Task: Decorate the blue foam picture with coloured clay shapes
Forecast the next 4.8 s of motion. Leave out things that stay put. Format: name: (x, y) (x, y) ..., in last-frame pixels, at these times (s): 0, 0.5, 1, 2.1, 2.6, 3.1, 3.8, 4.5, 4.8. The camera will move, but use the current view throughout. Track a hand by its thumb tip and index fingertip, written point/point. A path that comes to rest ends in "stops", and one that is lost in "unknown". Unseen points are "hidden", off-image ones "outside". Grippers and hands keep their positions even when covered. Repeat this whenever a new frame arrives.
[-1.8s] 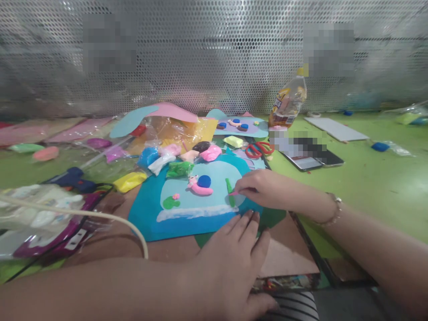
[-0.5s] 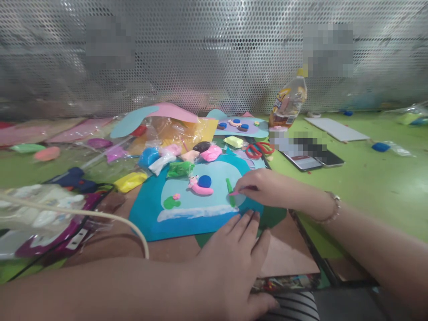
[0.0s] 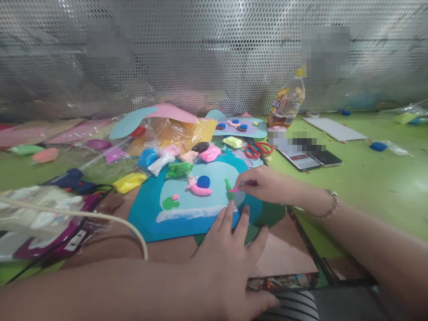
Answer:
right hand: (243, 187)/(237, 193) (243, 189)/(237, 195) (241, 190)/(237, 197) (243, 192)/(236, 199) (243, 193)/(237, 200) stops

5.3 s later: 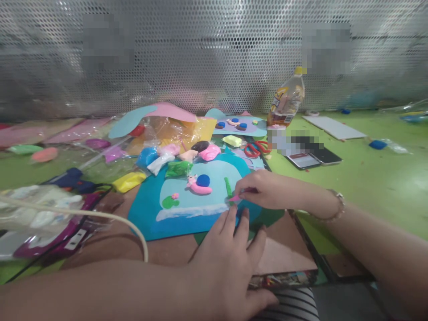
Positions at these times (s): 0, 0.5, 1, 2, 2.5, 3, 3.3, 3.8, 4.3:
pink plastic clay sculpting tool: (235, 198) (235, 200) (235, 200) (233, 178) (235, 179) (240, 186) (242, 194) (241, 199) (244, 200)
right hand: (243, 195)/(238, 203) (244, 196)/(241, 206) (244, 195)/(238, 205) (242, 177)/(233, 180) (244, 174)/(234, 180) (247, 184)/(237, 190) (248, 187)/(237, 194) stops

